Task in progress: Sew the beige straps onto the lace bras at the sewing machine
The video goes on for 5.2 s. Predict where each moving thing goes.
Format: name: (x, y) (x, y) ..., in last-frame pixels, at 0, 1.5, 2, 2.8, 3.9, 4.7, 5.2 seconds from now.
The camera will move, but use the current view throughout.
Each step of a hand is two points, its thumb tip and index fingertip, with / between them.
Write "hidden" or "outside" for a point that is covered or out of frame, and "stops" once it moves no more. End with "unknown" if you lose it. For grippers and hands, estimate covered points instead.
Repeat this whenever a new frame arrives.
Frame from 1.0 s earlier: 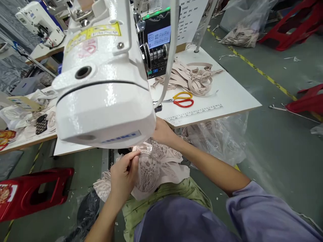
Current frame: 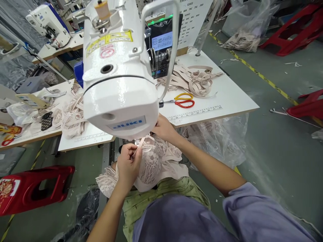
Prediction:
beige lace bra: (154, 163) hidden (151, 188) stops
red thread snips on a red cord: hidden hidden hidden hidden (166, 167) (163, 150) (156, 143)
right hand: (146, 125)/(146, 126) (153, 124)/(152, 128) (165, 136)/(165, 140) unknown

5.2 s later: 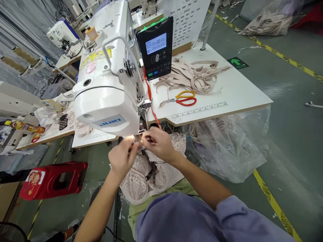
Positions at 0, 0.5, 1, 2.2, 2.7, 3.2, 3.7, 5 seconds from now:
beige lace bra: (148, 182) (148, 182) (148, 182) (148, 182) (148, 182) (150, 180) (149, 180) (166, 177)
beige bra strap: hidden hidden hidden hidden hidden hidden (161, 93) (168, 163)
red thread snips on a red cord: (150, 141) (174, 158) (162, 155) hidden hidden hidden hidden hidden
left hand: (138, 145)/(137, 142) (141, 143)/(142, 147) (143, 143)/(143, 149) (139, 135)/(138, 141) (140, 137)/(137, 139) (130, 174)/(125, 169) (129, 175)/(132, 178) (178, 203)/(176, 169)
right hand: (145, 142)/(145, 145) (172, 141)/(166, 149) (161, 141)/(157, 147) (169, 142)/(167, 139) (143, 133)/(140, 134) (165, 119)/(163, 118) (165, 94)/(163, 96) (155, 169)/(162, 167)

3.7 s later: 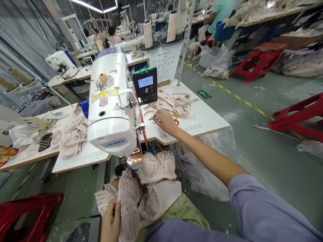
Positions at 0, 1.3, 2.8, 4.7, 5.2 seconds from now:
beige lace bra: (142, 205) (159, 197) (140, 177) (144, 182) (144, 181)
beige bra strap: (151, 116) (162, 180) (138, 160) hidden hidden
left hand: (122, 200)/(123, 204) (174, 222)/(169, 187) (132, 168)/(135, 158) (135, 162)/(140, 159) (135, 162)/(140, 159)
right hand: (155, 117)/(154, 118) (152, 186)/(157, 184) (139, 143)/(140, 145) unknown

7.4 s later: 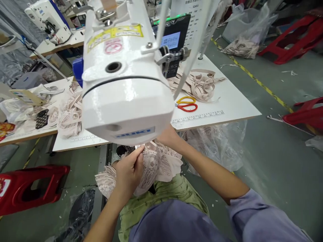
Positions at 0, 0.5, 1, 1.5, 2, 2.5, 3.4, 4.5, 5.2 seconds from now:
beige lace bra: (154, 165) (152, 165) (152, 164) (153, 162) (157, 163) (155, 166) (164, 195) (154, 212) (146, 209)
beige bra strap: (151, 144) (151, 143) (151, 142) (150, 141) (150, 139) (143, 138) (197, 157) (151, 190) (149, 190)
left hand: (140, 155)/(143, 147) (139, 152)/(143, 147) (139, 152)/(143, 146) (135, 151)/(137, 146) (141, 150)/(143, 145) (137, 149)/(132, 146) (140, 194)/(134, 196) (147, 190)/(148, 191) (147, 195)/(153, 194)

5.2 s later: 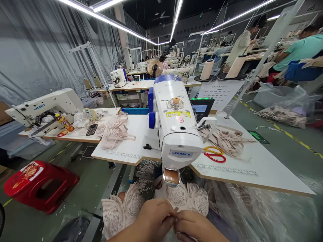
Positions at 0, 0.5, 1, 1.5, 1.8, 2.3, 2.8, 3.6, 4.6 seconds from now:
beige lace bra: (171, 230) (170, 229) (178, 225) (181, 217) (186, 219) (186, 220) (186, 215) (176, 196) (186, 191)
beige bra strap: (176, 212) (171, 214) (177, 206) (178, 197) (183, 198) (183, 203) (180, 194) (171, 173) hidden
left hand: (172, 217)/(178, 220) (167, 218)/(170, 220) (176, 202)/(178, 203) (173, 197)/(177, 199) (180, 205)/(183, 204) (180, 201)/(181, 200) (177, 193)/(175, 197) (163, 180)/(172, 176) (170, 180)/(174, 173)
right hand: (179, 232)/(177, 241) (175, 225)/(175, 234) (180, 212)/(178, 218) (184, 200)/(180, 202) (185, 198)/(186, 205) (185, 204)/(184, 212) (183, 193)/(181, 195) (180, 180)/(175, 173) unknown

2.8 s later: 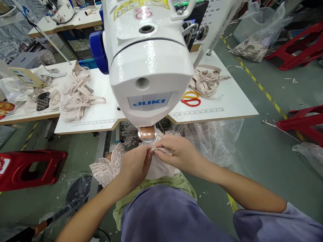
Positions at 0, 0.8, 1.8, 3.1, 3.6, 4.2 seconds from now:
beige lace bra: (159, 167) (150, 152) (159, 145) (158, 144) (153, 145) (134, 172)
beige bra strap: (153, 150) (144, 132) hidden hidden hidden (134, 150)
left hand: (150, 150)/(149, 153) (136, 141)/(145, 135) (143, 140)/(147, 131) (139, 141)/(145, 132) (135, 137)/(135, 136) (122, 155)/(122, 161)
right hand: (155, 149)/(154, 150) (153, 136)/(147, 131) unknown

